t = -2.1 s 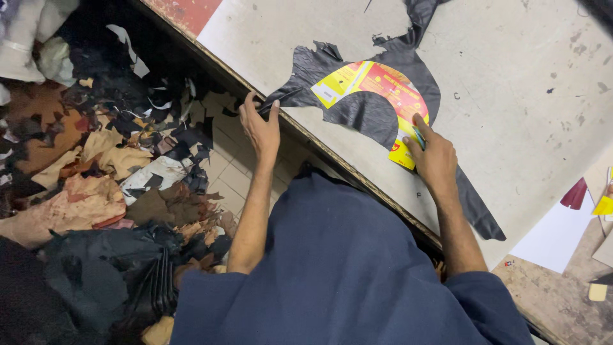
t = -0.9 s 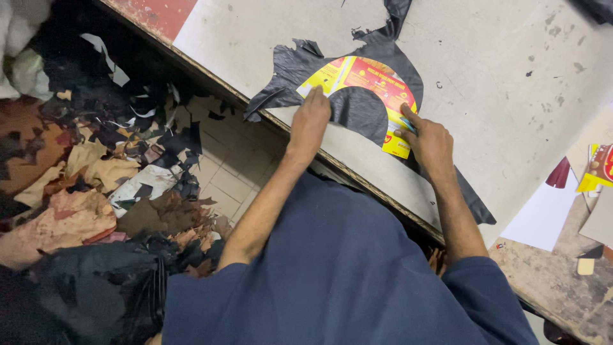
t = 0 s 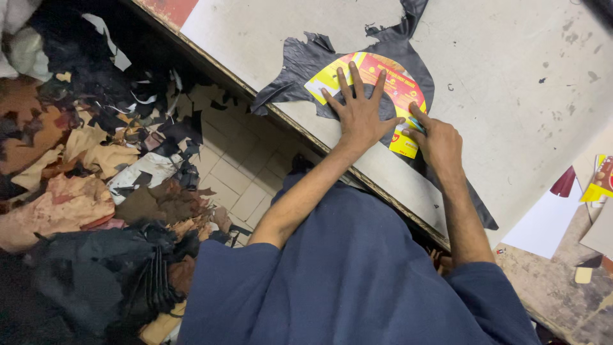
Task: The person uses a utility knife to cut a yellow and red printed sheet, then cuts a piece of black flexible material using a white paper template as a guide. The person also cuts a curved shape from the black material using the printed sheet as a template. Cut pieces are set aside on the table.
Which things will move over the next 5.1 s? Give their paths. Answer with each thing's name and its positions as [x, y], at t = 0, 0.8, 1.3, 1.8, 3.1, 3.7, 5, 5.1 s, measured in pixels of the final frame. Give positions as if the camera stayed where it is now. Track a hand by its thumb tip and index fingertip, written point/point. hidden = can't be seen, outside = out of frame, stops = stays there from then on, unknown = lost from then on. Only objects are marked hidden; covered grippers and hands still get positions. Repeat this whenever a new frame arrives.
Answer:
yellow and red curved template: [385, 75] [388, 77] [391, 83] [398, 85] stops
teal utility knife: [417, 126] [413, 123] [422, 159] [420, 162] [422, 145] hidden [421, 163] hidden
long tapered black leather offcut: hidden hidden hidden hidden [467, 203] [482, 172] [572, 190] [572, 190]
small triangular black leather scrap: hidden hidden hidden hidden hidden hidden [417, 175] [440, 193]
left hand: [402, 120]/[381, 73] [402, 118]/[379, 70] [401, 126]/[379, 71] [402, 126]/[382, 70] [399, 138]/[387, 73] [400, 135]/[390, 72] [395, 128]/[385, 64] [395, 129]/[386, 65]
right hand: [404, 132]/[412, 105] [403, 131]/[410, 103] [408, 156]/[422, 139] [409, 157]/[418, 144] [418, 144]/[424, 129] [496, 178]/[496, 175] [437, 166]/[428, 160] [454, 174]/[446, 171]

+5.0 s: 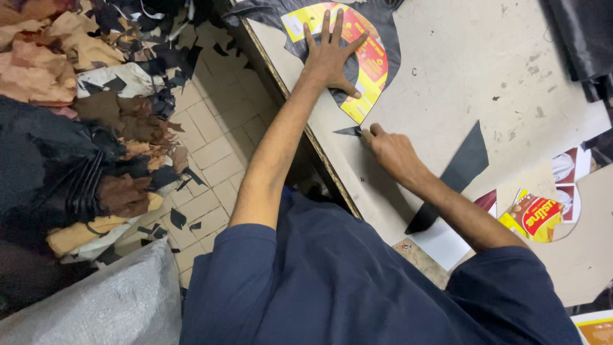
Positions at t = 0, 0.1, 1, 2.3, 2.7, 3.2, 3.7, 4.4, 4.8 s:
teal utility knife: [364, 134] hidden hidden [372, 141] hidden hidden hidden [380, 23] [320, 48]
small triangular black leather scrap: [349, 131] [363, 155] [360, 152] stops
left hand: [356, 100]/[366, 31] [355, 101]/[367, 33] [359, 106]/[371, 42] [358, 106]/[369, 37] [361, 103]/[358, 30] [361, 104]/[360, 46] [363, 104]/[362, 45] [363, 103]/[363, 36] [324, 24]/[343, 13]
right hand: [376, 141]/[371, 135] [388, 154]/[383, 151] [364, 23]/[355, 5] [366, 145]/[369, 134] outside [311, 22]/[305, 10] [319, 21]/[307, 10] [381, 24]/[382, 15] [319, 56]/[315, 38]

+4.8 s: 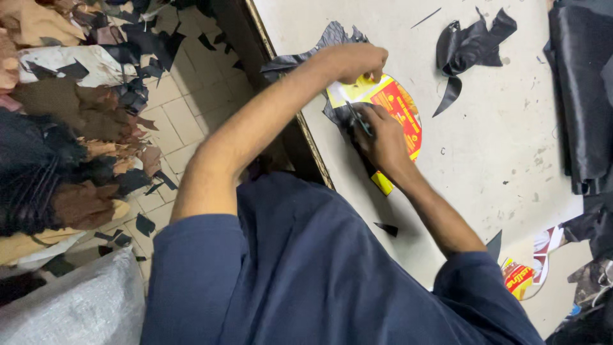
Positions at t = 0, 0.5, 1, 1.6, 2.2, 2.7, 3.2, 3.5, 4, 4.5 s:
yellow and red curved template: [397, 107] [397, 107] [397, 107] [397, 107] [397, 107] [397, 107] [397, 107] [397, 107] [444, 78] [444, 7]
teal utility knife: [360, 120] [338, 107] hidden hidden hidden hidden [365, 182] [340, 209] [414, 217] [414, 217]
curved black leather cutout: hidden hidden hidden hidden hidden hidden hidden hidden [387, 103] [389, 125]
left hand: [355, 78]/[375, 71] [374, 87]/[364, 76] [373, 89]/[368, 81] [348, 78]/[378, 83] [380, 94]/[382, 91] [377, 91]/[389, 89] [359, 96]/[384, 92] [356, 94]/[382, 89] [378, 50]/[383, 31] [361, 13]/outside
right hand: [357, 127]/[357, 109] [341, 116]/[335, 99] [369, 112]/[357, 104] [380, 109]/[364, 100] [398, 138]/[397, 123] [389, 160]/[393, 149] [356, 187]/[368, 178] [337, 212]/[341, 204] [401, 160]/[411, 161] [396, 136]/[413, 132]

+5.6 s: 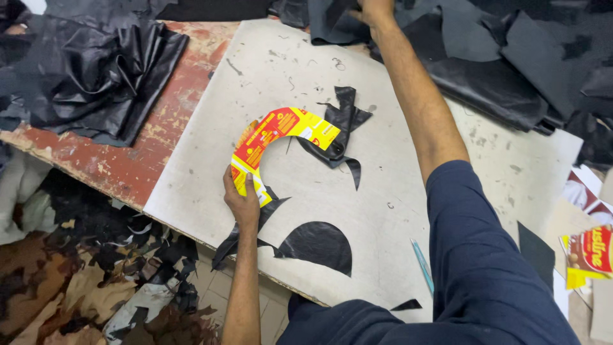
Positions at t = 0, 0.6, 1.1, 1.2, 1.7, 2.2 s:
yellow and red curved template: [268, 132] [258, 136] [239, 147] [285, 155] outside outside
left hand: [248, 174]/[232, 164] [240, 173]/[228, 162] [254, 192]/[248, 177] [300, 228]/[295, 212] outside [282, 228]/[263, 212]
right hand: [347, 1]/outside [362, 217]/[352, 206] [384, 342]/[397, 319] outside/[391, 332] outside outside

